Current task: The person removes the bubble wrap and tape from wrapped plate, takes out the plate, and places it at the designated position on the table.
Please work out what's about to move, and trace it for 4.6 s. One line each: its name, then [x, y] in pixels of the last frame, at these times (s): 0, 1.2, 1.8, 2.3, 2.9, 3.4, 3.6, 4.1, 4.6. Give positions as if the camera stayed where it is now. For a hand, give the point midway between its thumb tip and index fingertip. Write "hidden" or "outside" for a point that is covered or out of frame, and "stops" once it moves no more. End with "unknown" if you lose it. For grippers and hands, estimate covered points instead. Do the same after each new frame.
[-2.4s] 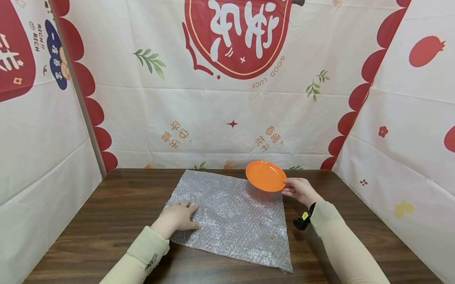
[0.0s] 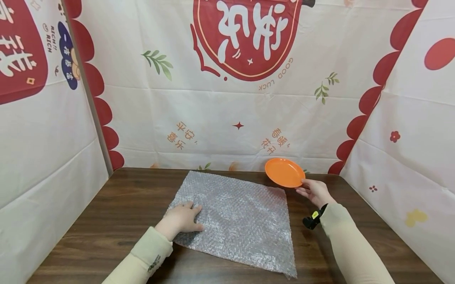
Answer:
orange plate: [285, 173] [287, 172] [286, 172] [282, 172] [280, 173] [278, 174] stops
right hand: [308, 179] [309, 179] [310, 179] [306, 178] [304, 179] [302, 180] stops

